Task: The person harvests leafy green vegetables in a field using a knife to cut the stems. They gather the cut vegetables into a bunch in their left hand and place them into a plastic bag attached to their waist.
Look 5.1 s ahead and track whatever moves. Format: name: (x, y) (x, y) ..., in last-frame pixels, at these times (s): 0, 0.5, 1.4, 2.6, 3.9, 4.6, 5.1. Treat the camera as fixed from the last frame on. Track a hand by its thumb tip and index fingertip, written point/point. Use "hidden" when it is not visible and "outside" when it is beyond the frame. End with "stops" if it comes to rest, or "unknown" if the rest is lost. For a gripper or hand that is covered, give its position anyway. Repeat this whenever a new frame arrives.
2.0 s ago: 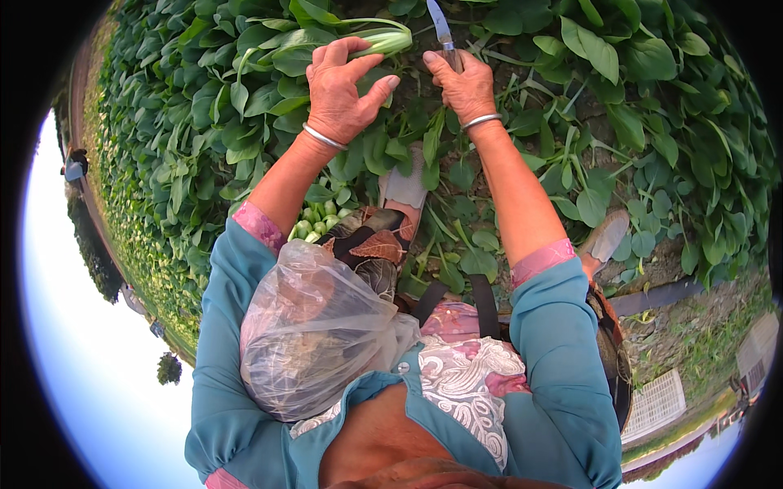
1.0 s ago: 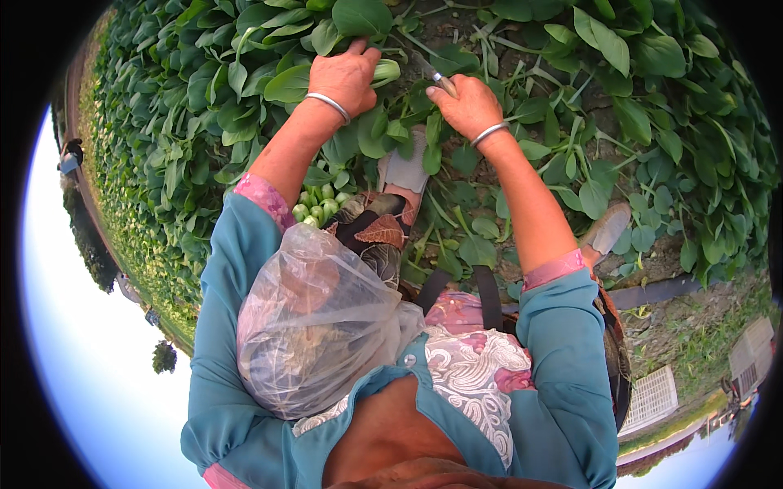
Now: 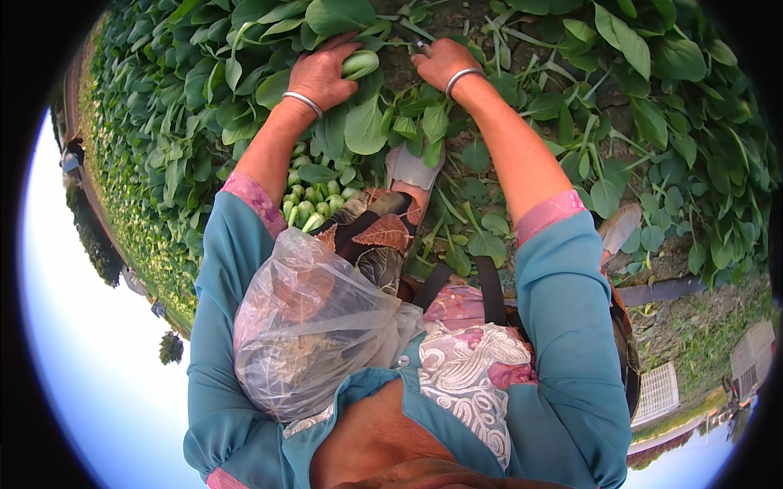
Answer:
small harvesting knife: (418, 45) (431, 67) (714, 353) hidden hidden (633, 289) (493, 61)
bunch of bok choy: (347, 68) (353, 70) outside (658, 398) (665, 417) (304, 86) (385, 104)
left hand: (349, 79)/(359, 46) (350, 82)/(354, 49) (373, 35)/(379, 9) (628, 414)/(696, 379) (643, 429)/(705, 407) (312, 14)/outside (391, 113)/(406, 79)
right hand: (414, 59)/(427, 59) (439, 86)/(448, 82) (663, 358)/(669, 348) (738, 371)/(737, 360) (691, 448)/(704, 424) (589, 312)/(611, 301) (468, 101)/(492, 104)

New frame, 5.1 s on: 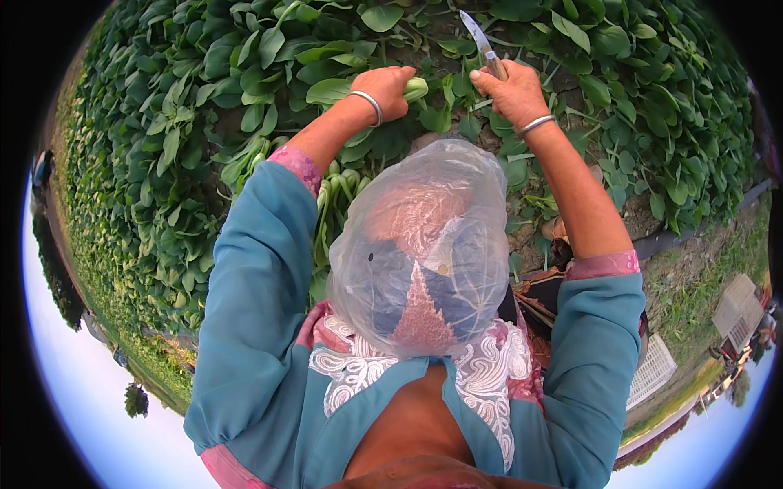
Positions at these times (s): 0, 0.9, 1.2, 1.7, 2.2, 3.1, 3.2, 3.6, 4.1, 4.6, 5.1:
small harvesting knife: (486, 50) (415, 81) (401, 76) (397, 77) (401, 86) (484, 19) (480, 21) (474, 27) (474, 38) (428, 34) (507, 31)
bunch of bok choy: (391, 90) (366, 102) (364, 106) (362, 107) (354, 102) (398, 63) (398, 55) (426, 56) (378, 81) (356, 90) (300, 71)
left hand: (397, 97)/(409, 72) (366, 110)/(371, 75) (367, 115)/(366, 89) (365, 115)/(362, 96) (358, 113)/(351, 92) (409, 78)/(409, 47) (413, 71)/(413, 40) (440, 80)/(436, 31) (371, 72)/(375, 50) (339, 79)/(349, 50) (270, 59)/(270, 38)
right hand: (469, 77)/(483, 83) (414, 89)/(422, 90) (404, 88)/(414, 88) (401, 86)/(405, 88) (404, 97)/(413, 98) (471, 33)/(482, 23) (473, 38)/(483, 26) (456, 49)/(459, 44) (462, 59)/(469, 56) (414, 54)/(409, 42) (491, 45)/(500, 38)

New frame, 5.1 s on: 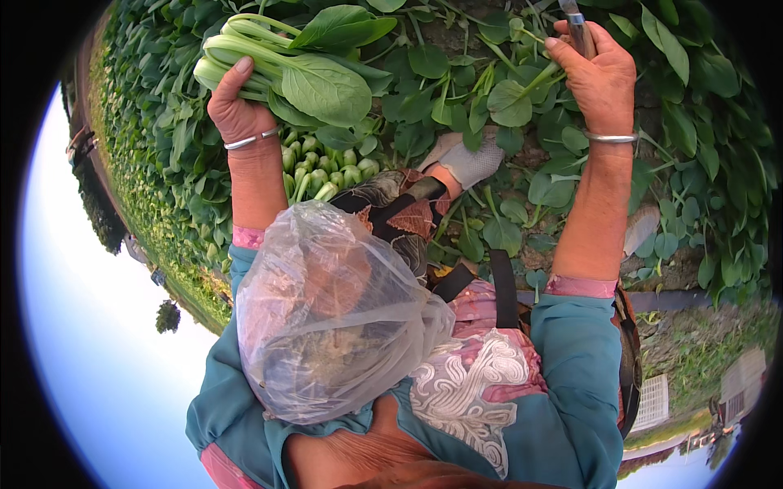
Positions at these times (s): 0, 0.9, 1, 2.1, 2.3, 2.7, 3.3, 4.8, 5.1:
small harvesting knife: (575, 18) (429, 49) (417, 38) (413, 23) (410, 22) (409, 24) (407, 26) outside outside
bunch of bok choy: (288, 67) (342, 40) (339, 42) (361, 71) (363, 70) (363, 70) (365, 70) (414, 73) (444, 77)
left hand: (244, 64)/(248, 33) (351, 40)/(347, 28) (347, 44)/(343, 32) (363, 78)/(361, 39) (363, 78)/(362, 42) (364, 77)/(361, 42) (366, 80)/(361, 44) (425, 106)/(427, 37) (454, 117)/(466, 49)
right hand: (548, 36)/(564, 26) (433, 66)/(450, 62) (421, 54)/(438, 49) (414, 35)/(423, 25) (416, 36)/(422, 28) (423, 42)/(426, 33) (418, 39)/(418, 33) (475, 21)/(473, 9) (526, 16)/(536, 2)

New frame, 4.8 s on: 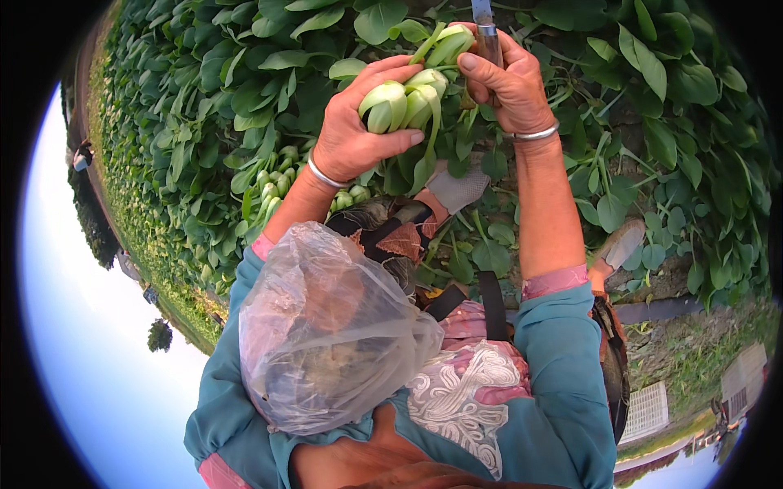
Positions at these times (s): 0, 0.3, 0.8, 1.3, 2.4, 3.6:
small harvesting knife: (486, 27) (541, 29) (732, 119) (464, 43) (623, 27) (408, 20)
bunch of bok choy: (404, 105) (432, 109) (406, 96) (423, 86) (384, 88) (336, 41)
left hand: (414, 137)/(417, 70) (441, 148)/(453, 81) (422, 117)/(417, 68) (442, 103)/(437, 55) (395, 102)/(409, 54) (338, 47)/(343, 24)
right hand: (461, 54)/(460, 41) (508, 49)/(519, 33) (685, 88)/(693, 85) (442, 78)/(450, 73) (594, 29)/(617, 27) (402, 28)/(415, 36)

